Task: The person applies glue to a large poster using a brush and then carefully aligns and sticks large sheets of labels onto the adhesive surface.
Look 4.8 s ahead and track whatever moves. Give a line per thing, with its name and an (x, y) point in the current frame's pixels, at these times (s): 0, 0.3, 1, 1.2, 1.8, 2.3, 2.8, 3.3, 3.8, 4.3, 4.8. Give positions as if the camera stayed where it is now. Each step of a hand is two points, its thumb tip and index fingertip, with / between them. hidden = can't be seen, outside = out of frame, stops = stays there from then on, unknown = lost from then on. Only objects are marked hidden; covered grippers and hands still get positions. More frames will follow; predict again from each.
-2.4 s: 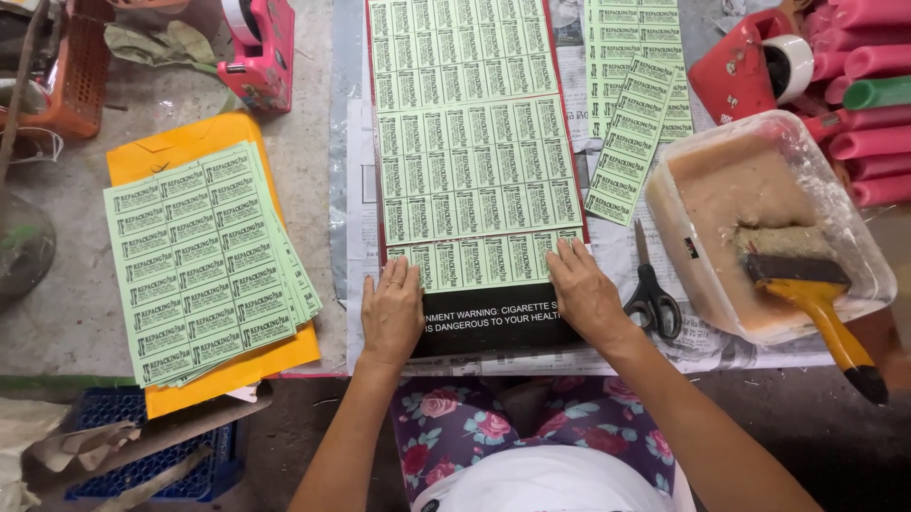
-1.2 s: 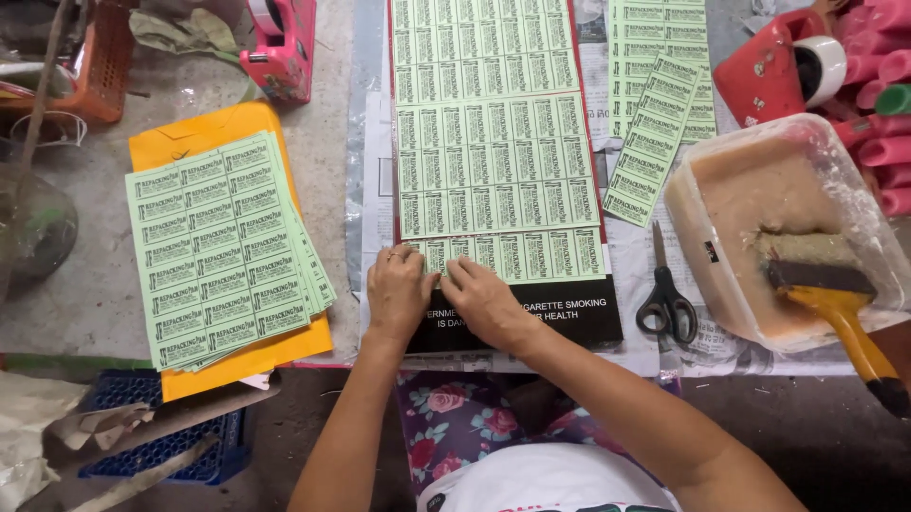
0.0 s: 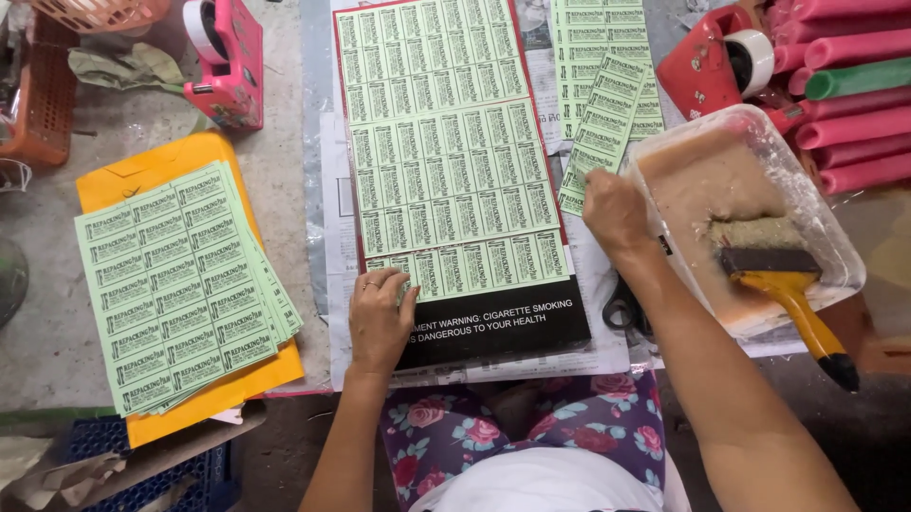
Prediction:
strip of green labels: (602, 132) (610, 108) (493, 149) (445, 194) (473, 319) stops
left hand: (416, 287)/(410, 281) (527, 261)/(519, 222) (415, 166)/(426, 158) (376, 214)/(386, 210) (377, 339)/(374, 339) (376, 337)/(368, 338) (379, 332)/(364, 319) (437, 355)/(427, 330) (438, 356)/(428, 330) (413, 350)/(403, 324) (410, 350)/(400, 322)
right hand: (587, 184)/(584, 185) (637, 104)/(630, 100) (569, 178)/(592, 155) (562, 176)/(562, 167) (560, 294)/(566, 282) (560, 293)/(566, 277) (563, 292)/(567, 266) (539, 334)/(528, 315) (539, 333)/(530, 315) (560, 321)/(556, 300) (558, 323)/(554, 302)

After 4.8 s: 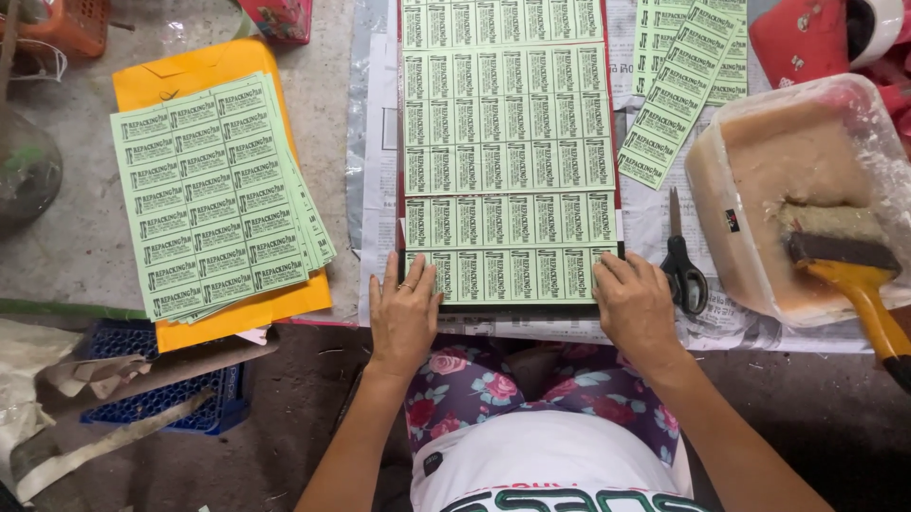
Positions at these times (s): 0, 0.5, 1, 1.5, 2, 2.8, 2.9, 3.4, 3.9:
left hand: (441, 297)/(434, 267) (441, 297)/(434, 267) (434, 296)/(430, 269) (386, 323)/(392, 305) (399, 332)/(400, 306) (409, 329)/(404, 305) (410, 329)/(401, 306) (393, 316)/(396, 305) (368, 238)/(404, 231)
right hand: (596, 289)/(595, 268) (480, 283)/(475, 276) (599, 288)/(595, 278) (439, 318)/(433, 293) (441, 311)/(438, 295) (437, 313)/(437, 296) (437, 312)/(437, 296) (434, 312)/(435, 296) (441, 329)/(427, 316)

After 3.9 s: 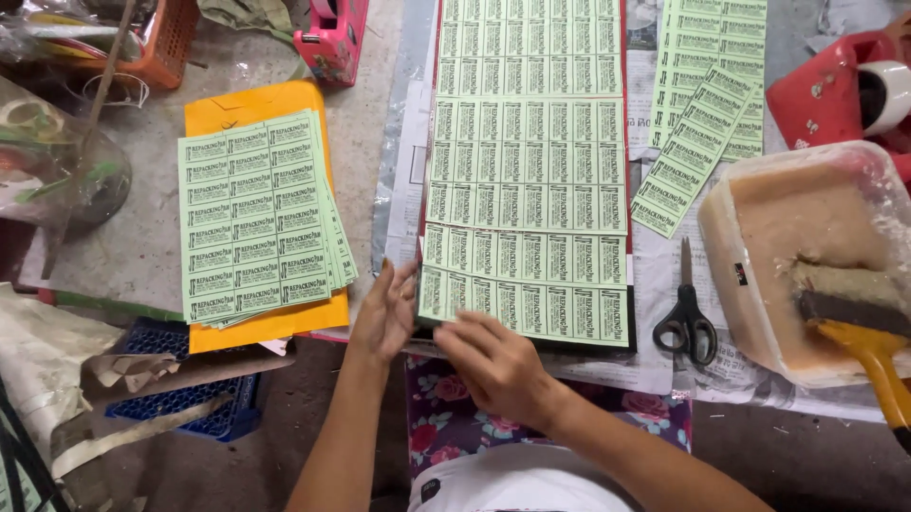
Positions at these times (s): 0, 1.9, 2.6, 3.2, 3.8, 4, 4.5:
yellow-handled glue brush: (858, 334) (858, 334) (856, 330) (895, 318) outside outside (790, 79)
right hand: (448, 352)/(436, 337) (477, 336)/(473, 283) (866, 370)/(906, 350) outside outside outside (859, 122)/(828, 97)

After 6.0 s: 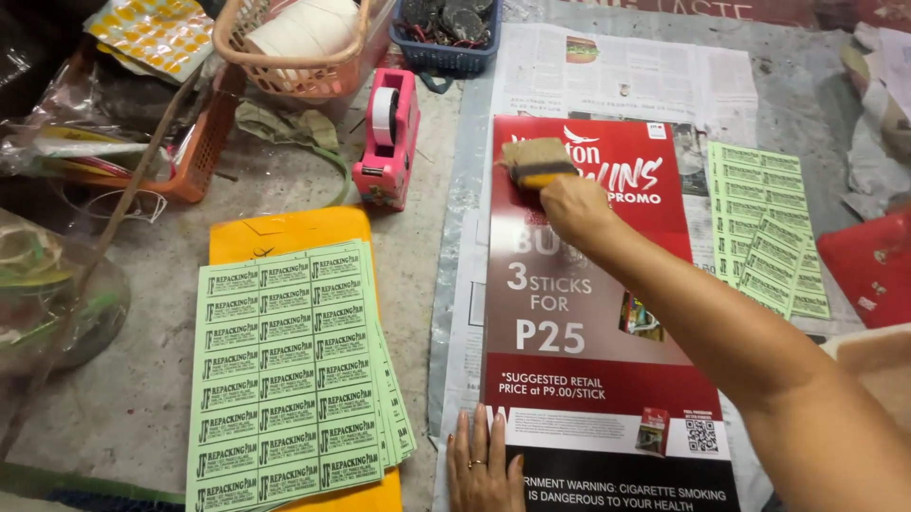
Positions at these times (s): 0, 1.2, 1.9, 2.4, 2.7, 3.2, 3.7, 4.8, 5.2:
yellow-handled glue brush: (544, 174) (594, 148) (652, 162) (664, 177) (661, 157) (678, 392) (583, 295) (538, 240) (583, 404)
left hand: (524, 461)/(499, 413) (517, 455)/(495, 418) (511, 458)/(490, 415) (501, 457)/(481, 419) (499, 458)/(478, 422) (509, 453)/(489, 412) (515, 451)/(492, 409) (539, 502)/(501, 455) (539, 510)/(500, 456)
right hand: (560, 196)/(568, 209) (598, 177)/(594, 180) (657, 190)/(658, 201) (686, 204)/(682, 210) (676, 184)/(669, 198) (751, 449)/(715, 398) (625, 328)/(617, 299) (557, 276)/(566, 271) (643, 434)/(615, 407)

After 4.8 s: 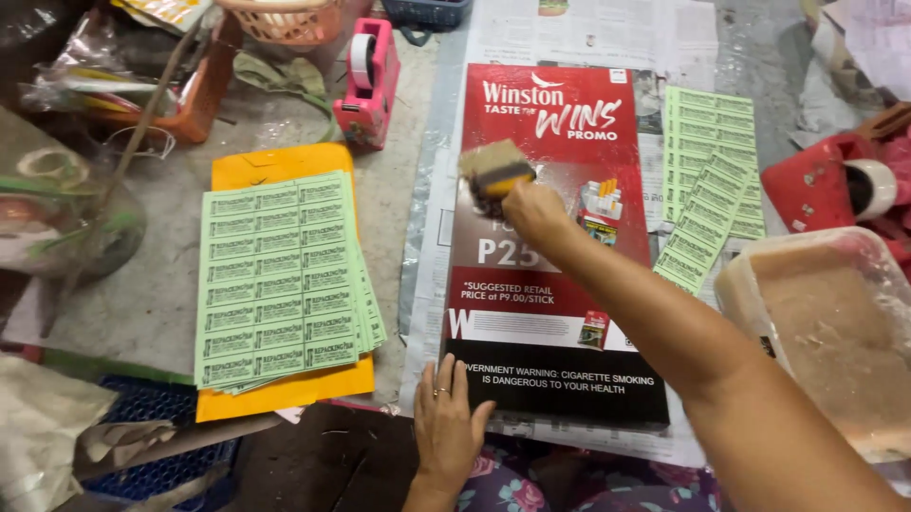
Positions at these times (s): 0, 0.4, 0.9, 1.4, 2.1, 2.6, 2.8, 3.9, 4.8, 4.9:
yellow-handled glue brush: (503, 178) (530, 312) (655, 323) (889, 373) outside outside outside (543, 255) (513, 374) (508, 380)
left hand: (494, 401)/(461, 360) (495, 409)/(460, 361) (489, 413)/(456, 366) (481, 415)/(448, 365) (473, 415)/(444, 367) (465, 412)/(443, 370) (464, 412)/(443, 371) (462, 408)/(440, 374) (442, 403)/(434, 392) (441, 403)/(433, 394)
right hand: (519, 211)/(529, 207) (581, 335)/(558, 314) (722, 384)/(707, 340) outside outside outside outside (573, 300)/(556, 272) (577, 394)/(537, 369) (573, 398)/(531, 376)

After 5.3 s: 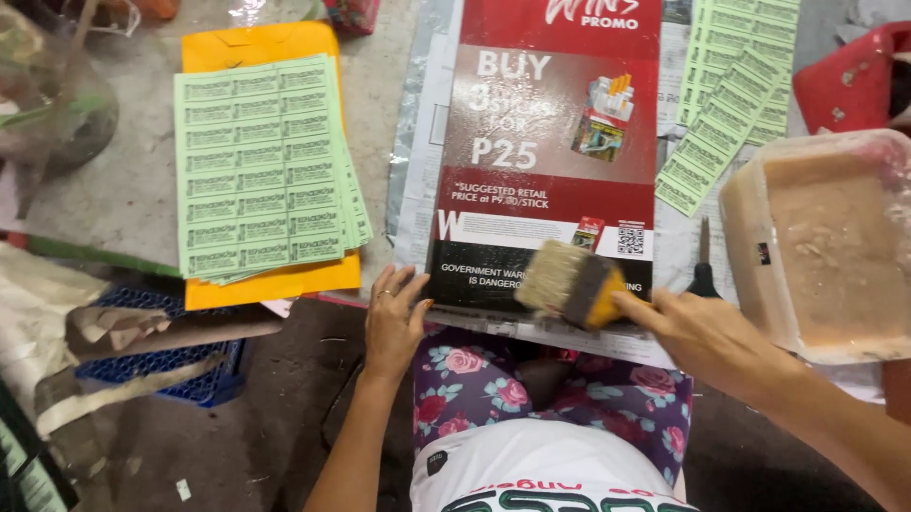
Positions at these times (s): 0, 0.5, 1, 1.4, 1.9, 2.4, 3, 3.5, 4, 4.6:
yellow-handled glue brush: (595, 293) (606, 150) (641, 225) (650, 279) (616, 278) (624, 187) (698, 280) (690, 76) outside outside
right hand: (670, 328)/(616, 297) (629, 197)/(623, 182) (702, 282)/(667, 243) (706, 343)/(672, 296) (666, 309)/(640, 291) (643, 223)/(648, 242) (750, 281)/(760, 304) (745, 107)/(776, 98) outside (764, 261)/(760, 281)

